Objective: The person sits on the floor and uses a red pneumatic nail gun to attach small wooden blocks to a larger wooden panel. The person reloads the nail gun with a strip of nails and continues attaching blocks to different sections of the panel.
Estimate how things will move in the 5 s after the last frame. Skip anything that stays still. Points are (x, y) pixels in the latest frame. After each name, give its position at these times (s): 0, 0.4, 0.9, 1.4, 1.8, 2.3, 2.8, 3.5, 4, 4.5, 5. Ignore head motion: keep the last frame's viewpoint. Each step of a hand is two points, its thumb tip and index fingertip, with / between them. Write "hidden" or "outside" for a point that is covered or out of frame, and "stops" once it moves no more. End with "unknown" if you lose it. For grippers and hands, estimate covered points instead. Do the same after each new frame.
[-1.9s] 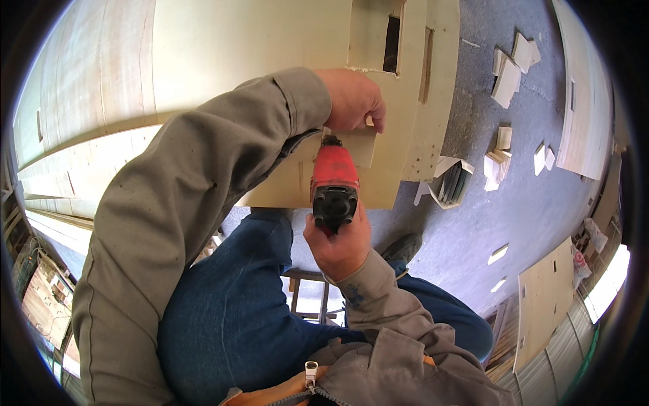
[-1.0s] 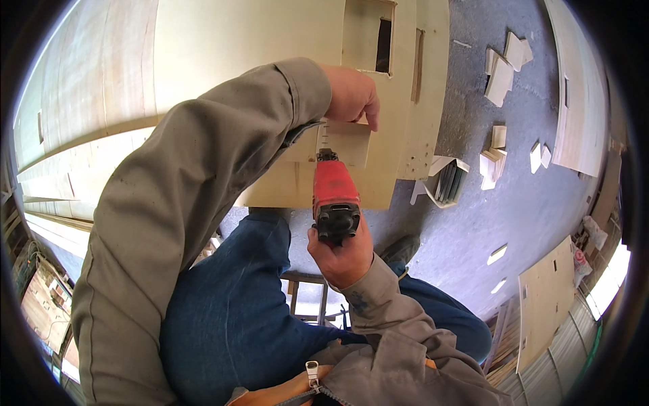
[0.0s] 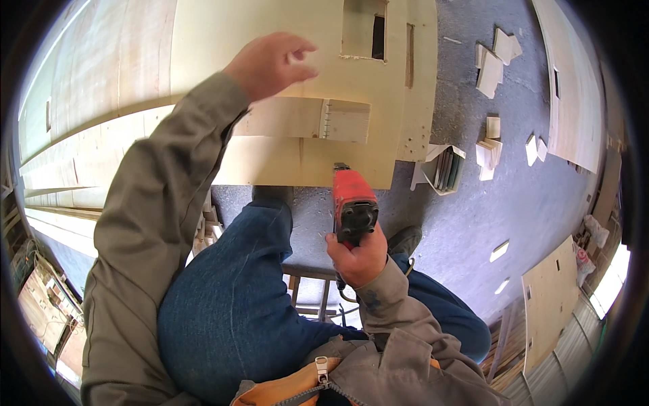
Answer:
red pneumatic nail gun: (354, 203) (389, 217) (387, 222) (398, 217) (390, 211) (369, 182) (356, 159) (341, 151) (340, 152) (341, 149) (338, 157)
long wooden strip with stapled end block: (248, 118) (179, 121) (179, 159) (185, 146) (179, 119) (190, 114) (193, 114) (199, 114) stops
left hand: (307, 77)/(310, 50) (246, 140)/(259, 96) (241, 167)/(258, 138) (239, 146)/(250, 134) (250, 113)/(264, 90) (284, 136)/(295, 105) (289, 140)/(297, 107) (287, 144)/(295, 110) (289, 143)/(293, 111) unknown
right hand: (330, 241)/(343, 209) (361, 250)/(374, 226) (362, 252)/(371, 237) (369, 246)/(378, 234) (360, 244)/(370, 229) (341, 220)/(352, 194) (327, 198)/(337, 169) (315, 186)/(328, 154) (315, 190)/(329, 151) (315, 187)/(327, 150) (314, 192)/(327, 156)

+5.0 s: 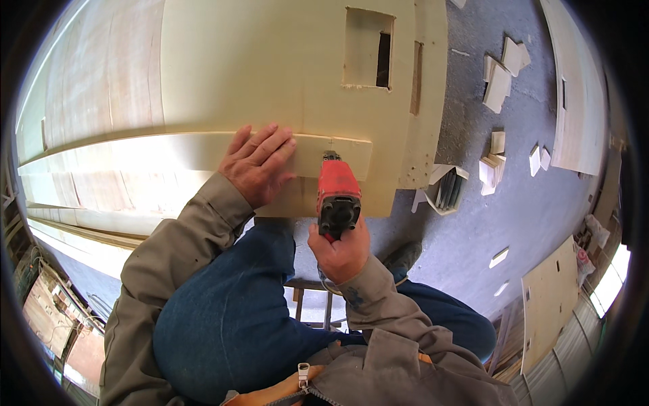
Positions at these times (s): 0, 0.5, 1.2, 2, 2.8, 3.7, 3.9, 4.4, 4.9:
red pneumatic nail gun: (338, 195) (334, 196) (332, 203) (334, 204) (332, 212) stops
right hand: (314, 229)/(327, 195) (312, 232)/(325, 194) (311, 239)/(322, 204) (312, 240)/(323, 205) (310, 246)/(322, 213) (311, 250)/(321, 216) stops

